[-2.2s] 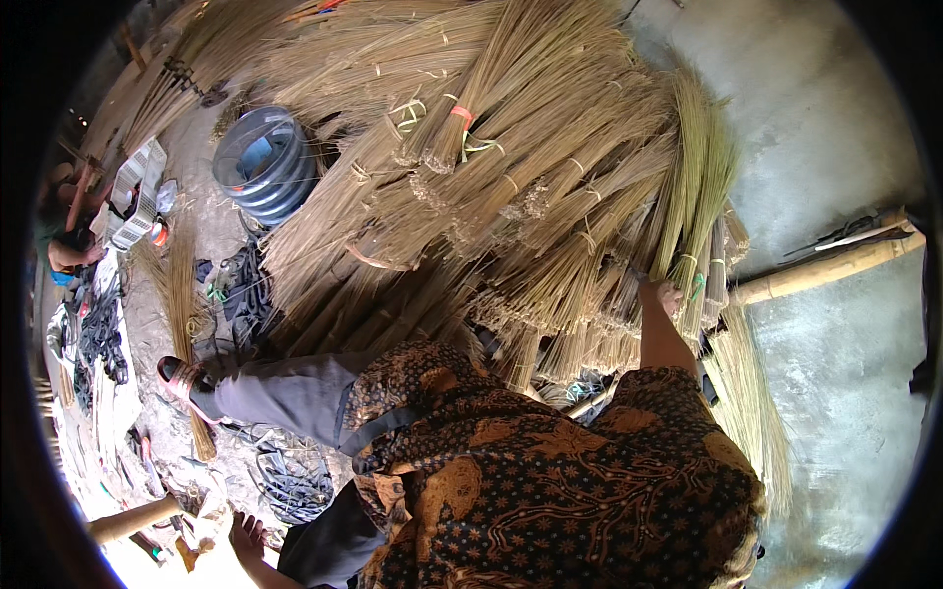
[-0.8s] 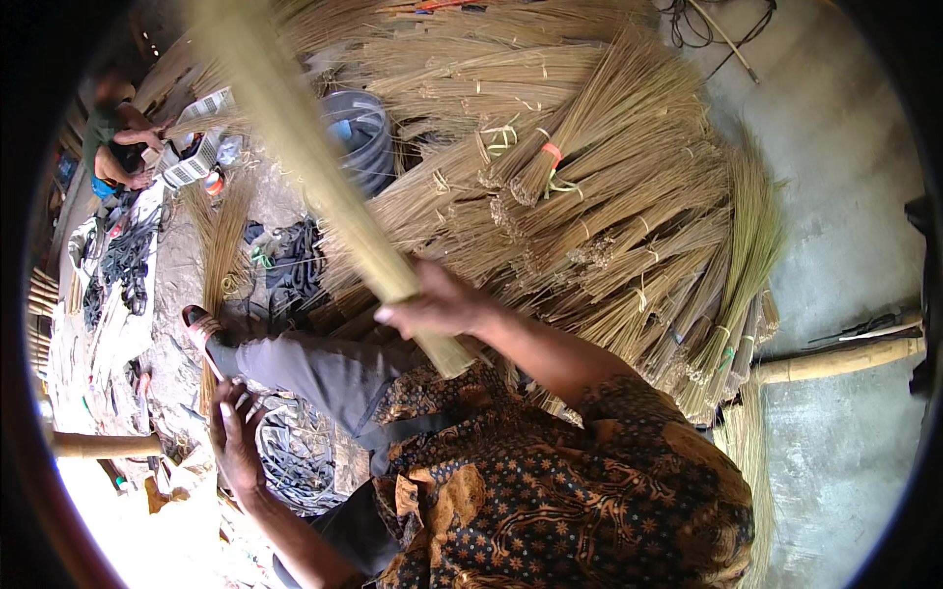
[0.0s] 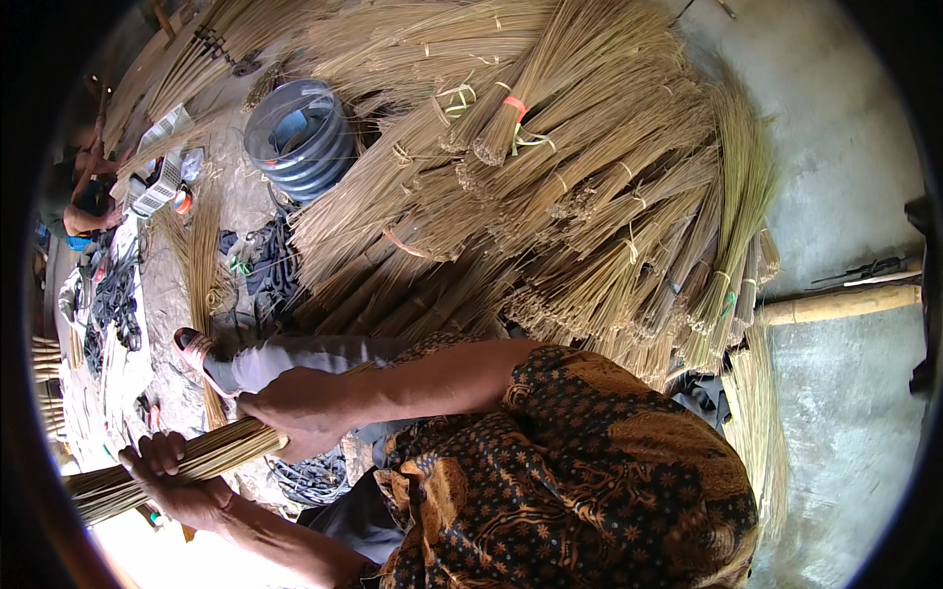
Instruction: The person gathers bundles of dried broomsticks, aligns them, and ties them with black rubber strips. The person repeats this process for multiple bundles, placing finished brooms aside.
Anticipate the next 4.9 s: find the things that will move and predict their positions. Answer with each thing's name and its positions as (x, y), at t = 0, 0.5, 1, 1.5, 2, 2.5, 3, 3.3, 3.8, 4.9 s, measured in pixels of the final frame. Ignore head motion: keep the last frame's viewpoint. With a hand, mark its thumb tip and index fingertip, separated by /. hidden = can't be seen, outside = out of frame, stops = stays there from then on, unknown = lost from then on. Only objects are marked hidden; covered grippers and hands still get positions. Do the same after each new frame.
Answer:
bundle of greenish broomsticks: (155, 471) (133, 439) (137, 251) (218, 333) (184, 482) (264, 457) (287, 454) (294, 453) (294, 465) (208, 512)
thinner bundle of greenish broomsticks: hidden hidden hidden hidden hidden hidden hidden hidden (314, 431) (276, 264)
left hand: (128, 451)/(153, 462) (134, 423)/(152, 430) (253, 385)/(233, 376) (248, 534)/(234, 536) (270, 488)/(273, 489) (304, 431)/(310, 427) (331, 436)/(333, 430) (329, 445)/(333, 439) (333, 452)/(339, 446) (277, 488)/(286, 493)
right hand: (286, 453)/(262, 416) (230, 469)/(204, 420) (163, 368)/(155, 296) (457, 85)/(444, 84) (224, 430)/(222, 417) (264, 428)/(280, 420) (325, 453)/(333, 441) (321, 446)/(328, 435) (326, 443)/(334, 425) (305, 283)/(303, 235)

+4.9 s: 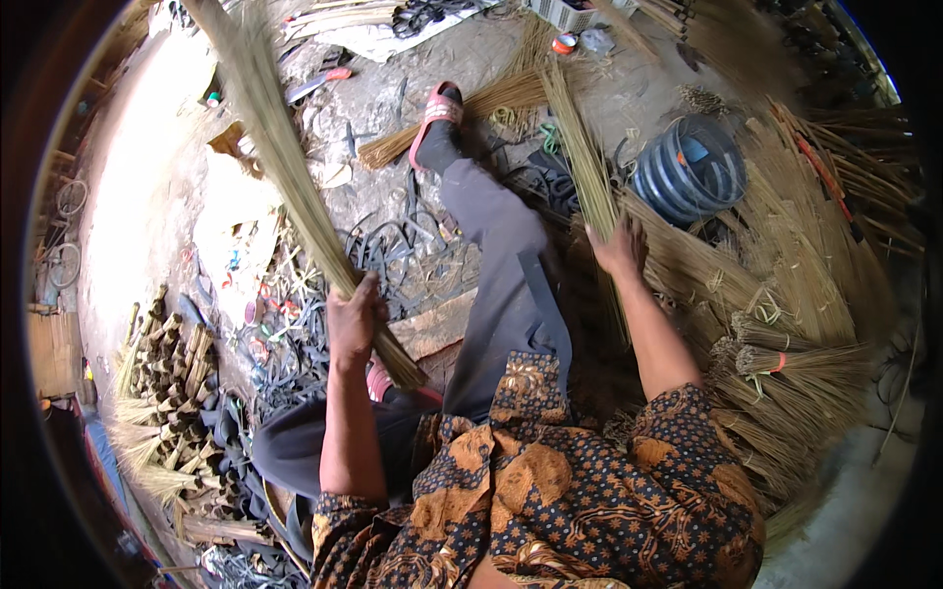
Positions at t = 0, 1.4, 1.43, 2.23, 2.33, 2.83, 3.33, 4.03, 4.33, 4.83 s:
bundle of greenish broomsticks: (295, 184) (387, 175) (386, 172) (348, 172) (342, 165) (367, 193) (368, 187) (428, 161) (431, 126) (476, 95)
left hand: (374, 271)/(370, 283) (444, 279)/(437, 259) (442, 278)/(435, 258) (409, 250)/(399, 237) (403, 246)/(391, 234) (451, 282)/(436, 258) (459, 290)/(453, 281) (479, 309)/(472, 304) (469, 303)/(461, 299) (429, 293)/(412, 283)
right hand: (584, 229)/(623, 209) (380, 274)/(377, 265) (379, 272)/(378, 264) (343, 246)/(344, 233) (343, 246)/(347, 235) (356, 269)/(370, 261) (375, 275)/(381, 268) (396, 225)/(389, 218) (393, 221)/(394, 215) (398, 206)/(400, 215)

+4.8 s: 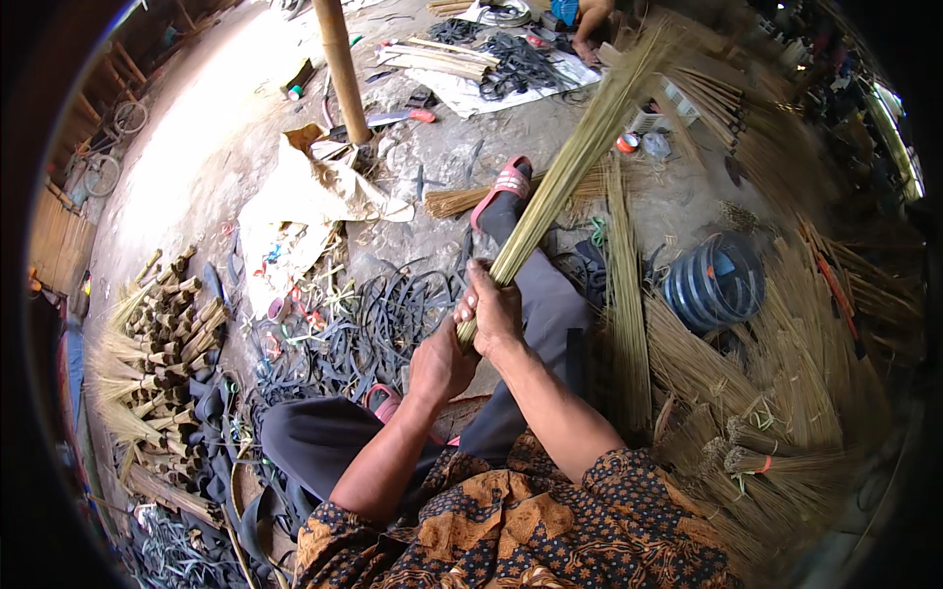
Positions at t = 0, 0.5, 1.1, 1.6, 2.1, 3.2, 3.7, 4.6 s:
bundle of greenish broomsticks: (560, 184) (383, 208) (353, 223) (409, 176) (471, 193) (514, 268) (501, 223) (477, 179)
black rubber strip: hidden hidden (459, 292) (434, 294) (386, 270) (430, 347) (402, 285) (407, 298)
left hand: (472, 346)/(457, 333) (371, 284)/(352, 280) (336, 294)/(318, 294) (368, 287)/(347, 286) (384, 293)/(357, 251) (444, 394)/(447, 384) (417, 316)/(411, 315) (413, 304)/(397, 292)
right hand: (471, 262)/(469, 270) (454, 295)/(456, 302) (447, 304)/(456, 304) (433, 275)/(421, 277) (395, 274)/(401, 260) (436, 321)/(427, 315) (399, 290)/(412, 281) (438, 328)/(448, 341)

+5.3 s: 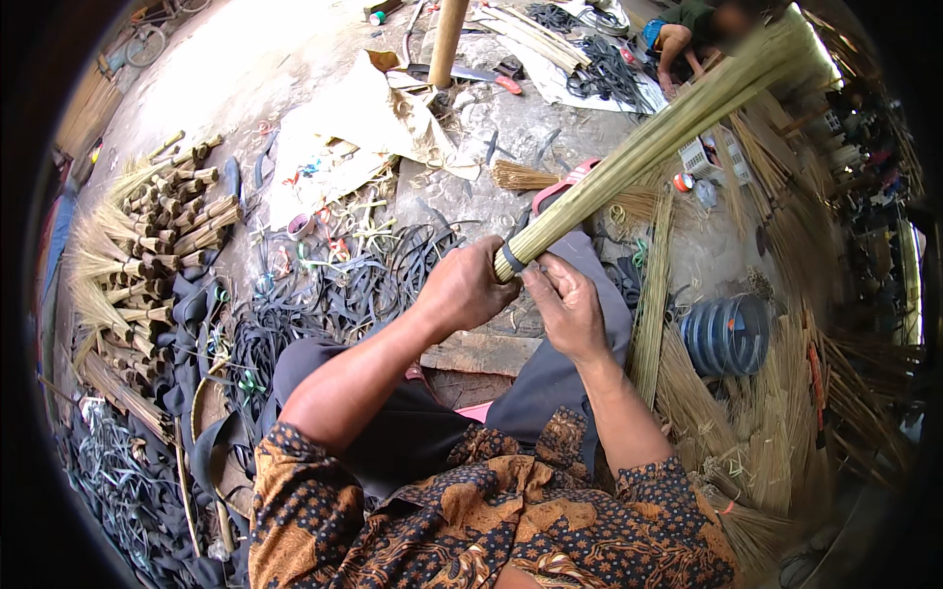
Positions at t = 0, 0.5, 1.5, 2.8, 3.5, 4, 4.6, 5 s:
bundle of greenish broomsticks: (619, 174) (620, 176) (601, 191) (639, 232) (585, 148) (553, 136) (515, 139) (516, 160)
black rubber strip: (511, 258) (522, 255) (523, 242) (524, 269) (519, 224) (508, 214) (522, 246) (541, 297)
left hand: (517, 288)/(505, 269) (517, 289)/(511, 270) (520, 263)/(488, 244) (521, 291)/(504, 269) (528, 229)/(523, 232) (516, 219)/(511, 222) (543, 206)/(525, 179) (559, 205)/(540, 231)
right hand: (528, 275)/(518, 256) (533, 269)/(521, 250) (546, 260)/(535, 270) (539, 250)/(540, 241) (535, 250)/(548, 250) (530, 232)/(543, 221) (480, 289)/(491, 268) (528, 367)/(526, 367)

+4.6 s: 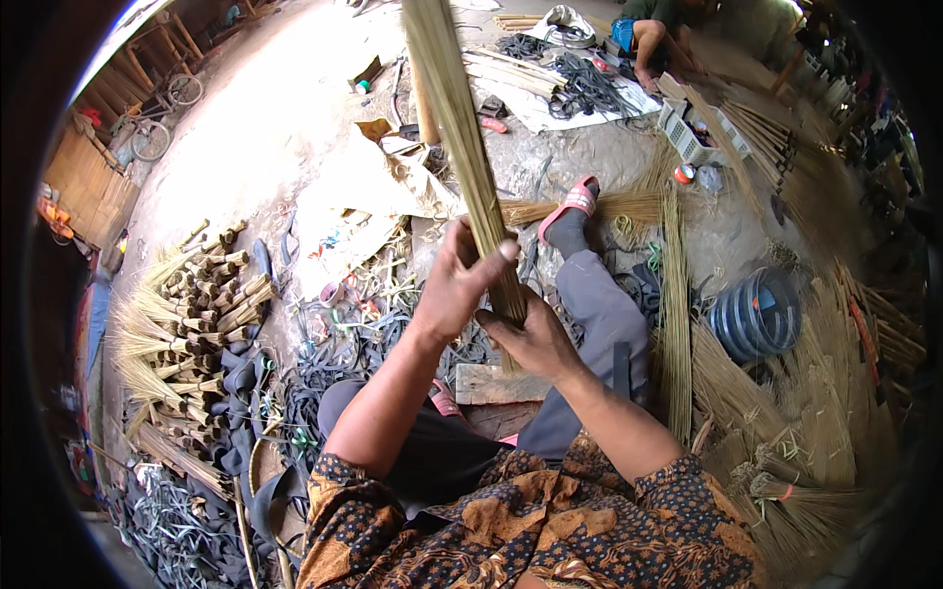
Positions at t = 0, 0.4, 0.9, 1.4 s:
bundle of greenish broomsticks: (474, 184) (469, 205) (493, 220) (434, 230)
black rubber strip: (504, 277) (522, 319) (543, 332) (517, 352)
left hand: (506, 238)/(493, 217) (513, 234)/(507, 261) (553, 256)/(548, 263) (517, 308)/(513, 328)
right hand: (477, 323)/(486, 302) (526, 384)/(528, 385) (531, 388)/(528, 382) (608, 331)/(605, 319)

